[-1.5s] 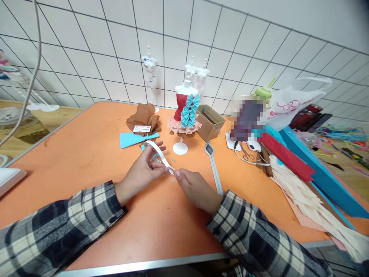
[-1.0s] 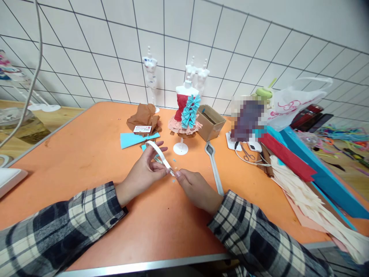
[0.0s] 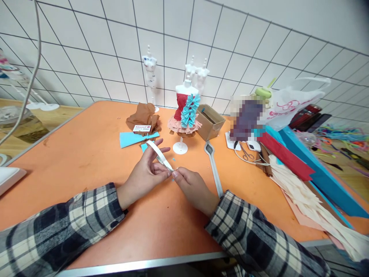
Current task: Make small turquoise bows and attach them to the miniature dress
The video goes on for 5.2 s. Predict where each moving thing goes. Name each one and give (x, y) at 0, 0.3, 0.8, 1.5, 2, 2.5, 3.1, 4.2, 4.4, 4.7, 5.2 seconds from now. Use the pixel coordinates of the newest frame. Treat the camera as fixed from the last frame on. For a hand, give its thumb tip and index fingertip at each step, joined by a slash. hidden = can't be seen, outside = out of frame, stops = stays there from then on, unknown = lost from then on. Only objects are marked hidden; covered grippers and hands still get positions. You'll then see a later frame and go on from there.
dark metal tweezers: hidden hidden hidden hidden (192, 163) (186, 168) (186, 168) (175, 170) stops
left hand: (174, 171)/(163, 139) (175, 171)/(163, 138) (175, 172)/(164, 138) (174, 172)/(162, 136) (172, 167)/(152, 130) (177, 178)/(164, 140) (174, 170)/(158, 136) (170, 164)/(153, 135) stops
right hand: (173, 174)/(177, 184) (174, 173)/(176, 183) (173, 173)/(174, 184) (173, 174)/(178, 183) (183, 164)/(187, 171) (177, 174)/(177, 176) (176, 173)/(178, 175) (179, 169)/(180, 181) stops

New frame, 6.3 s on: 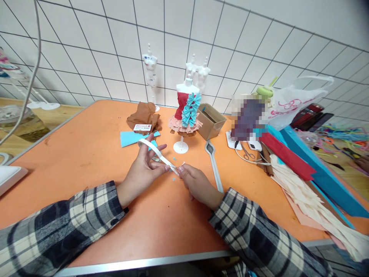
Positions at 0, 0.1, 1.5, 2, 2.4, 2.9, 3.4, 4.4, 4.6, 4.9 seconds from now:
white double-sided tape strip: (159, 154) (159, 154) (159, 153) (159, 154) (161, 154) (160, 155) (164, 159) (160, 154) stops
dark metal tweezers: (175, 168) (175, 169) (174, 169) (174, 169) (174, 171) (201, 159) (186, 166) (175, 171) stops
right hand: (179, 168)/(182, 180) (179, 169)/(182, 180) (177, 171)/(181, 180) (177, 171)/(183, 180) (176, 173)/(184, 179) (188, 163)/(192, 167) (180, 170)/(182, 172) (178, 171)/(181, 182) stops

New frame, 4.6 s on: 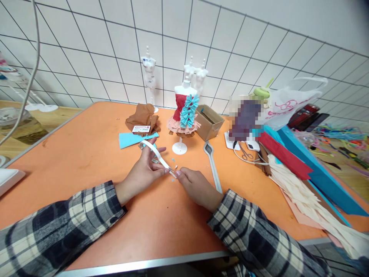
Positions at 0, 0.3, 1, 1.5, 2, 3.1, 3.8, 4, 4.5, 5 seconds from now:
white double-sided tape strip: (159, 155) (159, 155) (160, 156) (159, 155) (159, 155) (159, 157) (162, 157) (158, 152) (164, 164) (164, 160)
dark metal tweezers: (174, 172) (174, 172) hidden hidden hidden hidden (174, 170) (185, 171) (189, 164) (193, 165)
left hand: (171, 168)/(157, 136) (172, 170)/(157, 136) (173, 174)/(158, 137) (174, 174)/(156, 135) (175, 176)/(155, 135) (176, 176)/(155, 135) (173, 175)/(159, 138) (171, 168)/(154, 133) (174, 176)/(161, 139) (174, 173)/(164, 142)
right hand: (177, 172)/(181, 182) (176, 172)/(181, 184) (175, 175)/(179, 184) (175, 175)/(175, 185) (174, 176)/(176, 186) (173, 176)/(178, 186) (177, 173)/(184, 181) (179, 176)/(188, 181) (179, 173)/(189, 173) (177, 175)/(191, 172)

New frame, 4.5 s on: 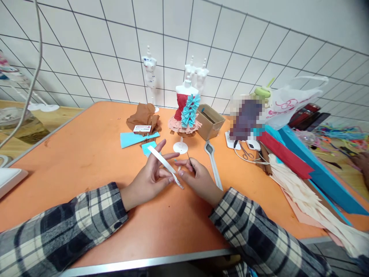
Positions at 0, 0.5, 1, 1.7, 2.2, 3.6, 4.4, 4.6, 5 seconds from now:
white double-sided tape strip: (165, 163) (166, 160) (168, 162) (163, 156) (163, 156) (162, 157) (162, 158) (162, 158) (160, 156)
dark metal tweezers: (191, 164) (194, 164) (191, 163) (182, 165) (177, 175) (176, 171) stops
left hand: (176, 176)/(162, 139) (175, 172)/(165, 142) (175, 166)/(165, 142) (171, 164)/(160, 140) (171, 164)/(160, 139) (173, 167)/(159, 138) (174, 167)/(158, 137) (173, 167)/(158, 137) (171, 165)/(156, 135)
right hand: (180, 172)/(190, 172) (179, 174)/(192, 172) (178, 174)/(190, 171) (187, 164)/(186, 181) (180, 170)/(184, 186) (177, 170)/(184, 183) (177, 172)/(185, 184) (177, 173)/(186, 184) (177, 172)/(181, 185)

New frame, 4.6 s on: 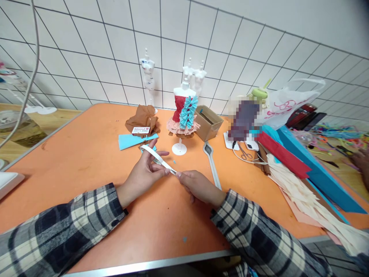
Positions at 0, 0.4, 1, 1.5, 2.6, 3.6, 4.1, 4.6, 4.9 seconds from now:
dark metal tweezers: (175, 173) (174, 171) (176, 169) (187, 169) (173, 172) (172, 174) hidden hidden hidden
left hand: (172, 168)/(156, 139) (170, 166)/(154, 137) (168, 162)/(150, 132) (172, 169)/(160, 140) (169, 166)/(157, 139) (174, 172)/(159, 138) (176, 173)/(160, 138) stops
right hand: (176, 174)/(185, 186) (176, 173)/(180, 186) (180, 170)/(183, 183) (178, 176)/(177, 176) (178, 173)/(176, 185) (175, 175)/(177, 188) stops

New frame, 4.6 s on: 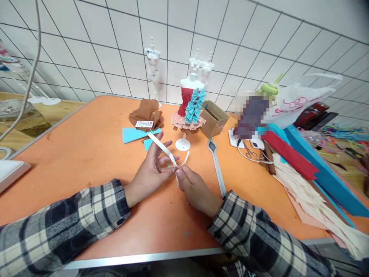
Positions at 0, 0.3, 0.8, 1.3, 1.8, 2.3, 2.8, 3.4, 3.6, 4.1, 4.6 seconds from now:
white double-sided tape strip: (165, 149) (165, 150) (158, 149) (168, 153) (168, 153) (168, 155) (164, 151) stops
dark metal tweezers: hidden hidden (175, 169) (191, 163) (190, 166) (193, 163) (178, 167) (178, 166) (177, 167) hidden hidden
left hand: (180, 168)/(164, 132) (181, 169)/(164, 132) (168, 151)/(159, 131) (175, 161)/(171, 145) (177, 167)/(172, 144) (176, 168)/(173, 145) (173, 159)/(165, 139) (174, 161)/(166, 140) stops
right hand: (177, 171)/(180, 182) (178, 171)/(181, 183) (177, 171)/(179, 182) (181, 168)/(181, 163) (181, 171)/(183, 172) (185, 167)/(187, 169) (183, 168)/(185, 181) (182, 168)/(185, 181) (181, 169)/(183, 181) stops

